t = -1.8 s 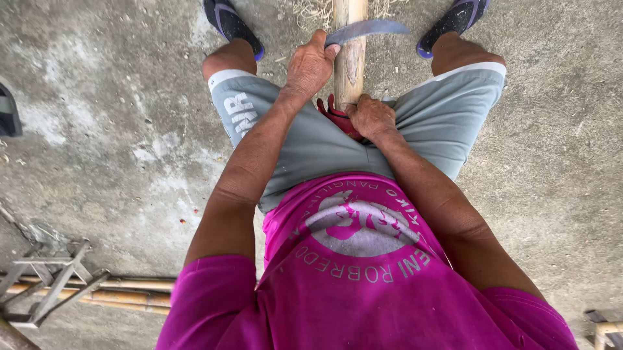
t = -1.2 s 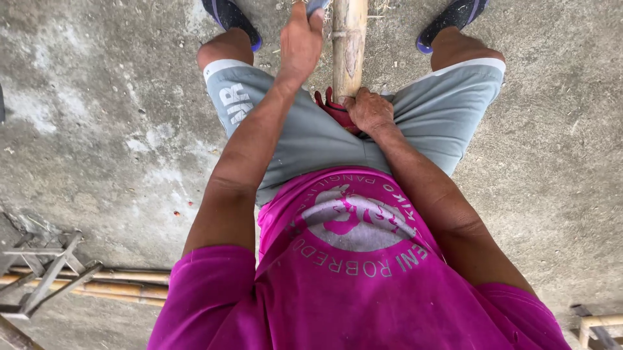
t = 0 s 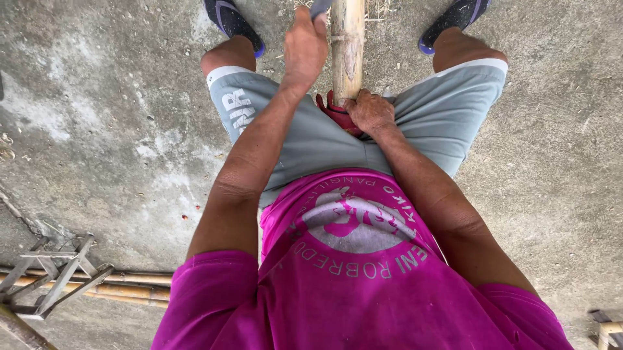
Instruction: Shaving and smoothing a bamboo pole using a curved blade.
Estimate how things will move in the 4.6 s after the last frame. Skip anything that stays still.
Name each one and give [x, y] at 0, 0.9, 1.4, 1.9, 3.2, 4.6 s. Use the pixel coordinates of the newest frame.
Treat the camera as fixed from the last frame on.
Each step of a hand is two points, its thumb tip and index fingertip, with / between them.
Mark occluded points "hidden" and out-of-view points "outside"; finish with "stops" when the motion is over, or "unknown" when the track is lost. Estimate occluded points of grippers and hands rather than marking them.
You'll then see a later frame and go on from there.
curved metal blade: [322, 5] [353, 6] [359, 14] [344, 1] outside [365, 20]
left hand: [320, 17]/[315, 19] [329, 27]/[324, 30] [334, 33]/[326, 35] [334, 24]/[322, 20] [325, 25]/[318, 25] [339, 40]/[332, 37]

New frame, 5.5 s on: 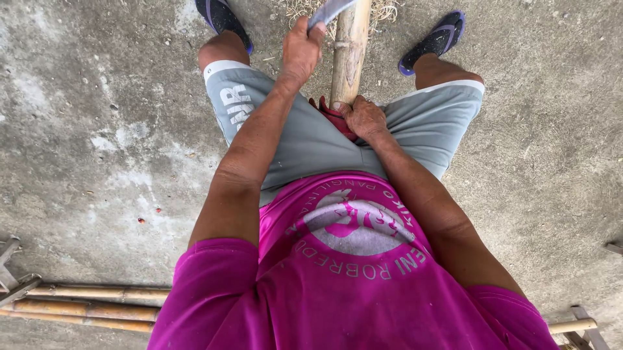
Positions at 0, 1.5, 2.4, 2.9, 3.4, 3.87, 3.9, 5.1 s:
curved metal blade: [336, 5] [362, 17] [334, 16] [358, 17] [368, 32] [370, 36] [368, 36] [364, 39]
pale shaved bamboo pole: [350, 53] [358, 54] [362, 56] [367, 52] [367, 50] [367, 50] [367, 50] [366, 31]
left hand: [322, 25]/[321, 32] [335, 41]/[330, 47] [327, 28]/[324, 33] [335, 42]/[325, 46] [340, 43]/[331, 43] [339, 37]/[332, 38] [343, 42]/[334, 42] [337, 44]/[330, 43]

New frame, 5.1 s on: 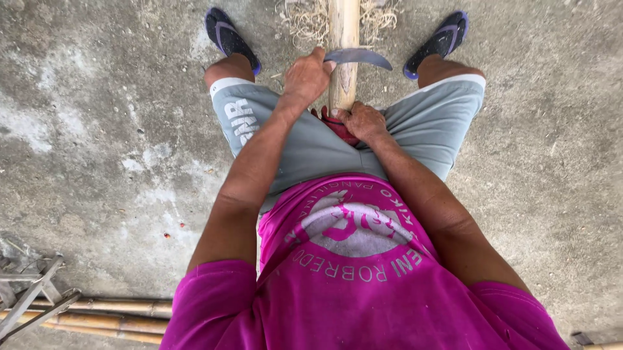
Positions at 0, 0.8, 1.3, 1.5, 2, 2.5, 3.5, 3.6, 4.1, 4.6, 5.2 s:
curved metal blade: [354, 55] [337, 24] outside outside outside outside [346, 62] [346, 56] [349, 54] [351, 39] [348, 66]
pale shaved bamboo pole: [344, 54] outside [355, 27] stops
left hand: [329, 63]/[322, 62] [315, 57]/[314, 63] [290, 35]/[293, 42] [291, 31]/[295, 41] outside/[334, 6] outside [331, 72]/[324, 71] [333, 63]/[326, 59] [333, 61]/[325, 59] [331, 48]/[327, 52] [334, 64]/[323, 71]
right hand: [334, 111]/[355, 113] [338, 101]/[362, 59] [338, 7]/outside outside outside outside [375, 62]/[391, 70] [378, 52]/[392, 60] [380, 53]/[393, 65] [384, 37]/[395, 47] [382, 60]/[391, 71]

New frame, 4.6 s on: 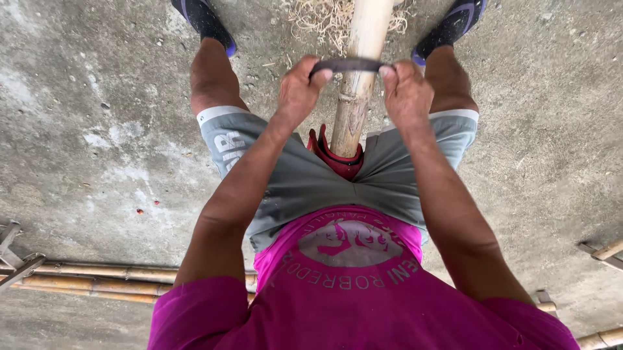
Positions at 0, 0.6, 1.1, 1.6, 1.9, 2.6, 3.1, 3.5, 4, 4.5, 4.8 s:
curved metal blade: [349, 64] [344, 91] [342, 82] [339, 83] [345, 10] [352, 9] [341, 21] [342, 67] [345, 71] [320, 57] [356, 82]
left hand: [328, 71]/[323, 72] [329, 90]/[318, 93] [326, 85]/[317, 83] [324, 85]/[318, 84] [326, 27]/[325, 24] [331, 16]/[323, 19] [328, 32]/[324, 28] [325, 74]/[321, 77] [324, 82]/[320, 83] stops
right hand: [383, 68]/[393, 77] [379, 91]/[386, 99] [375, 85]/[386, 89] [371, 82]/[385, 83] [389, 13]/[399, 30] [397, 8]/[406, 15] [388, 20]/[398, 41] [374, 67]/[390, 81] [380, 71]/[394, 80] [463, 85]/[491, 54] [467, 117]/[475, 96]

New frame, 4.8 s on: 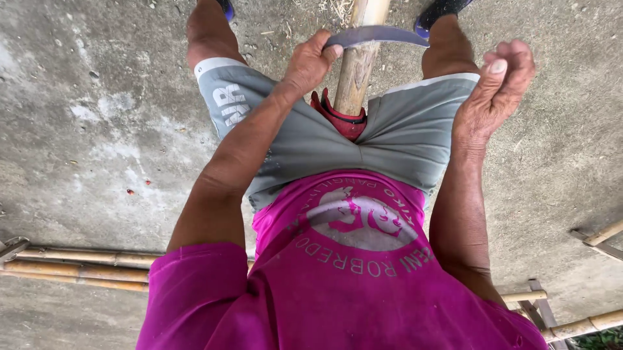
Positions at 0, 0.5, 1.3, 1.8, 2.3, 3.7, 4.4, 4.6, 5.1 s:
curved metal blade: [372, 34] [366, 20] [374, 7] [364, 13] outside [353, 24] [353, 25] [354, 43] [375, 8]
left hand: [335, 35]/[331, 37] [332, 39]/[331, 42] [336, 33]/[329, 34] [350, 20]/[335, 16] outside [340, 35]/[329, 32] [338, 48]/[326, 47] [339, 60]/[327, 58] [357, 15]/[345, 21]
right hand: [501, 65]/[511, 42] [497, 96]/[463, 96] [491, 68]/[461, 73] [396, 7]/[401, 7] outside [384, 16]/[397, 22] [378, 16]/[392, 28] [380, 39]/[391, 43] [403, 8]/[411, 15]

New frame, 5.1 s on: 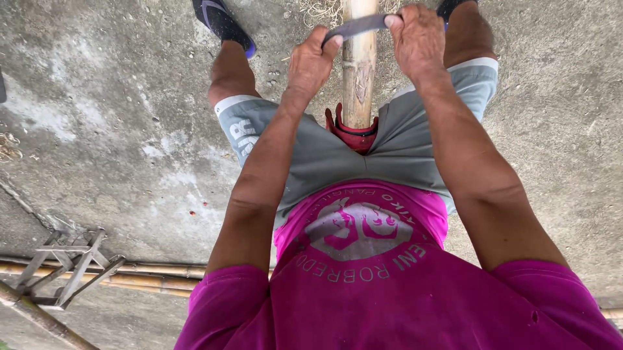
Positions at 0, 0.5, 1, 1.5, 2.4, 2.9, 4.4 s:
curved metal blade: [358, 25] [359, 31] [361, 38] [353, 46] [347, 52] [351, 42] [364, 35]
left hand: [340, 37]/[330, 43] [339, 45]/[330, 47] [341, 51]/[331, 55] [335, 59]/[327, 61] [331, 67]/[324, 68] [335, 57]/[326, 59] [344, 51]/[335, 43]
right hand: [387, 20]/[398, 23] [388, 21]/[399, 20] [383, 28]/[399, 24] [380, 31]/[394, 28] [372, 29]/[389, 30] [379, 30]/[391, 34] [390, 19]/[395, 19]

